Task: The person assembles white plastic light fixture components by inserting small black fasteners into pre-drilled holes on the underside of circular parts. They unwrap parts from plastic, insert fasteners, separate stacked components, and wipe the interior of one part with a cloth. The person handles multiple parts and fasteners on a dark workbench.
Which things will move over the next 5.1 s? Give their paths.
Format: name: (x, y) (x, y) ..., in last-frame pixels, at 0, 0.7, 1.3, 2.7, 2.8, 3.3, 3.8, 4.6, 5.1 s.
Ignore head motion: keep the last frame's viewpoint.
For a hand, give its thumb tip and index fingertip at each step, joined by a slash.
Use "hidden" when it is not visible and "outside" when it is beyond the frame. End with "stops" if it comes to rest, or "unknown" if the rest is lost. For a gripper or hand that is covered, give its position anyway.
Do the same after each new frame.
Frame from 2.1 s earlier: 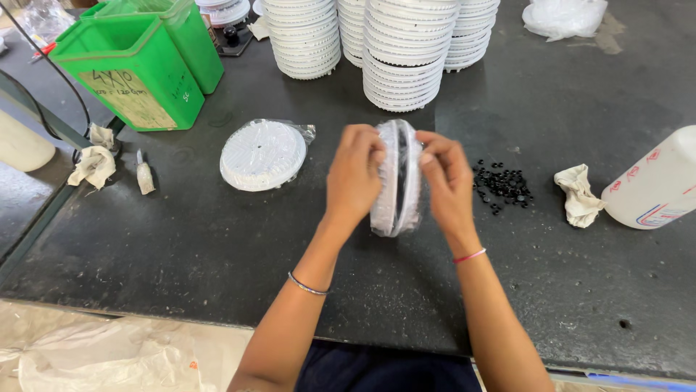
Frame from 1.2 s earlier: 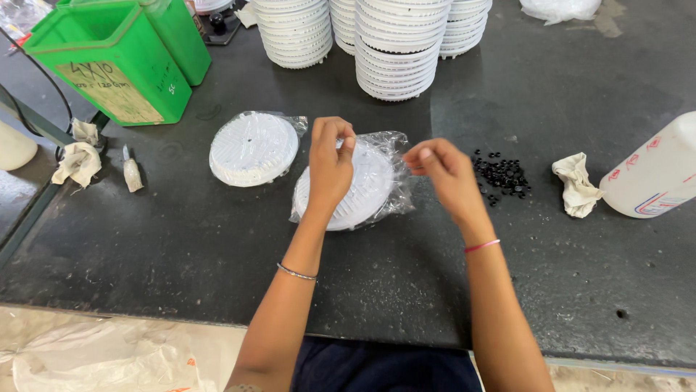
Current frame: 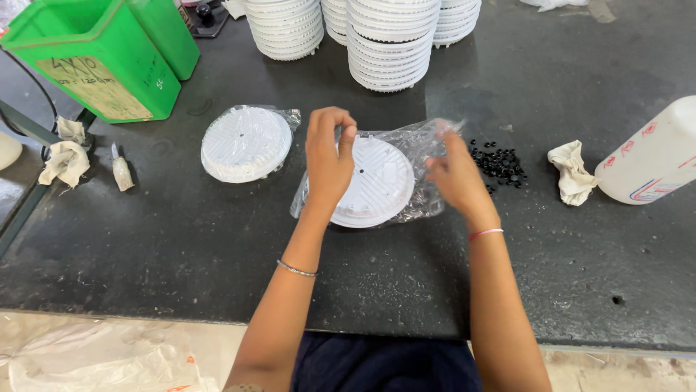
round white ribbed light housing: (368, 181) (368, 181) (368, 181) (357, 164) (357, 163) (375, 159) (385, 159) (346, 174) (352, 180)
clear plastic bag: (383, 174) (374, 181) (332, 191) (244, 175) (234, 187) (174, 229) (114, 379) hidden hidden
left hand: (353, 127)/(347, 123) (293, 156)/(287, 150) (264, 169)/(267, 176) (162, 168)/(177, 158) (156, 153)/(177, 151) (166, 243)/(158, 243) (113, 380)/(113, 370) (205, 313)/(184, 318) (211, 316)/(196, 321)
right hand: (433, 161)/(444, 126) (421, 167)/(414, 155) (364, 193)/(369, 183) (356, 165)/(356, 170) (357, 167)/(357, 171) (377, 178)/(374, 179) (377, 189)/(367, 184) (333, 182)/(334, 188) (359, 192)/(357, 196)

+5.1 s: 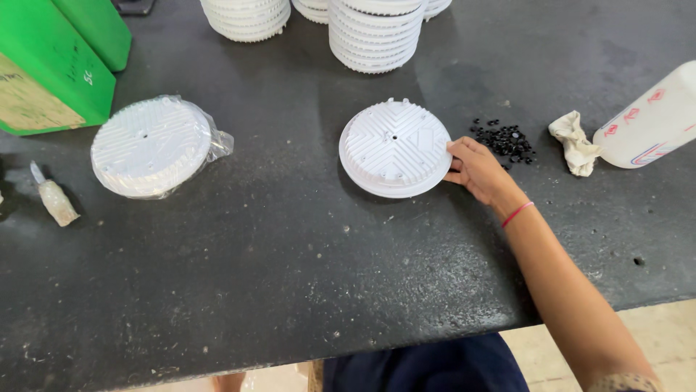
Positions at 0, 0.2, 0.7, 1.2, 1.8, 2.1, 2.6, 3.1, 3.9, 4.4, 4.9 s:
round white ribbed light housing: (395, 147) (405, 147) (415, 138) (406, 124) (393, 153) stops
left hand: (251, 332)/(231, 343) (294, 366)/(277, 372) (383, 164)/(387, 166) (356, 112)/(355, 103) (338, 138)/(339, 145) (328, 124)/(328, 128) stops
right hand: (451, 144)/(447, 149) (463, 144)/(459, 151) (483, 138)/(478, 143) (470, 119)/(461, 110) (472, 125)/(465, 119) (526, 109)/(528, 102) (506, 124)/(509, 119) (498, 130)/(497, 121) (491, 134)/(488, 124) stops

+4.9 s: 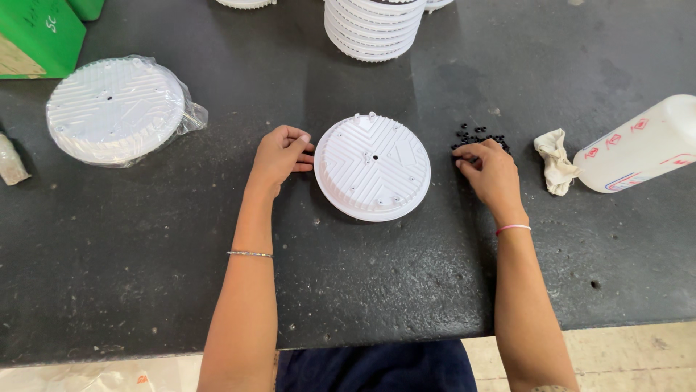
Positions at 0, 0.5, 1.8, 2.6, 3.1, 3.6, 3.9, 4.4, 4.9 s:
round white ribbed light housing: (372, 167) (372, 167) (372, 167) (372, 167) (372, 167) (372, 167) (368, 157) (298, 125) (358, 133)
small black fastener: hidden (368, 149) (352, 150) (358, 148) (359, 146) (362, 149) (368, 145) (290, 112) (357, 121)
left hand: (304, 136)/(308, 138) (296, 130)/(297, 131) (277, 126)/(278, 125) (281, 127)/(280, 127) (273, 120)/(275, 121) (285, 126)/(284, 124) (286, 125)/(286, 126) (232, 98)/(229, 102) (281, 102)/(276, 98)
right hand: (459, 164)/(458, 151) (375, 154)/(367, 143) (357, 139)/(362, 99) (354, 150)/(362, 99) (356, 151)/(365, 97) (390, 133)/(404, 100) (426, 153)/(422, 156) (364, 136)/(354, 127) (419, 115)/(395, 123)

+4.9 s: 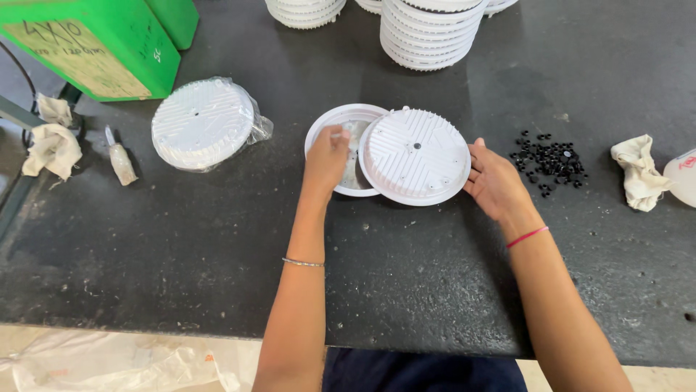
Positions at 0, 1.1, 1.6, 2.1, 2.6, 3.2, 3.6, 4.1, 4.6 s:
round white ribbed light housing: (415, 155) (451, 159) (466, 169) (455, 169) (453, 166) (448, 168) (442, 170) (443, 166) (424, 170)
small black fastener: (416, 146) (448, 160) (464, 170) (453, 170) (451, 169) (452, 172) (447, 173) (446, 169) (427, 171)
left hand: (347, 131)/(342, 126) (345, 121)/(394, 106) (377, 134)/(418, 128) (353, 124)/(405, 114) (346, 118)/(406, 104) (347, 126)/(410, 103) (346, 123)/(406, 103) (349, 119)/(408, 99) (325, 115)/(376, 95)
right hand: (480, 141)/(455, 147) (565, 121)/(493, 112) (574, 121)/(506, 119) (560, 126)/(492, 121) (556, 126)/(492, 120) (558, 133)/(497, 120) (548, 135)/(487, 125) (543, 131)/(482, 132) (497, 135)/(458, 151)

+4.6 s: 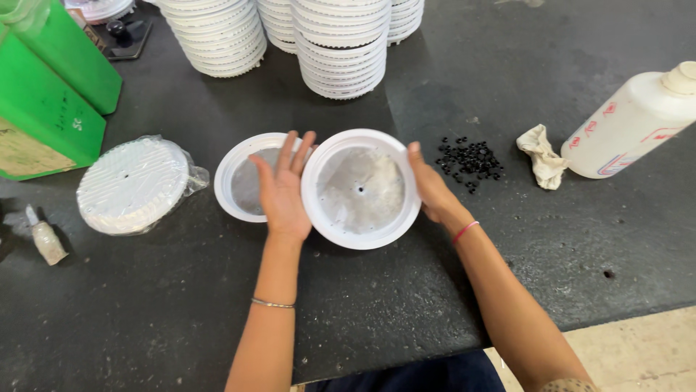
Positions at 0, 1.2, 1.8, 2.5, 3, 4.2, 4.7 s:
round white ribbed light housing: (361, 188) (483, 101) (427, 69) stops
round white ribbed light housing: (250, 177) (250, 177) (250, 177) (285, 173) (335, 171) (321, 170) (321, 170)
small black fastener: (361, 189) (479, 105) (454, 92) (423, 75) stops
left hand: (249, 157)/(298, 131) (179, 164)/(215, 147) (184, 162)/(209, 149) (268, 165)/(261, 143) (256, 157)/(299, 134) (238, 151)/(306, 123) (238, 153)/(300, 126)
right hand: (414, 147)/(388, 166) (519, 109)/(522, 108) (477, 105)/(476, 100) (397, 144)/(387, 147) (421, 131)/(378, 136) (418, 131)/(376, 136) (416, 131)/(372, 134)

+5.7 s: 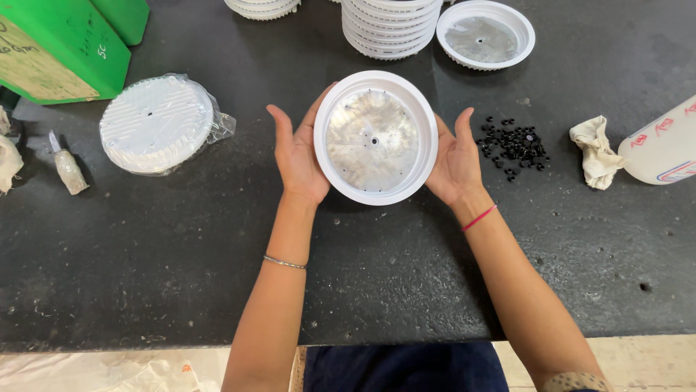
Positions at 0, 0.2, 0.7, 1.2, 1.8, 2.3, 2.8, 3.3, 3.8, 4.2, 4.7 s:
round white ribbed light housing: (375, 137) (379, 137) (400, 133) (404, 170) (393, 186) (392, 183) (392, 180) (392, 176) (390, 173) stops
left hand: (265, 109)/(337, 89) (272, 111)/(340, 89) (302, 110)/(333, 88) (326, 112)/(350, 111) (369, 146)/(349, 114) (365, 145)/(349, 120) (365, 141)/(352, 118) (364, 137)/(352, 114) (362, 130)/(351, 110) stops
right hand: (473, 107)/(411, 106) (476, 106)/(413, 103) (507, 108)/(452, 97) (512, 103)/(476, 86) (464, 114)/(466, 103) (486, 128)/(493, 121) (485, 124)/(491, 119) (484, 119)/(488, 114) (407, 160)/(398, 149) (398, 161)/(390, 150) (396, 163)/(389, 152)

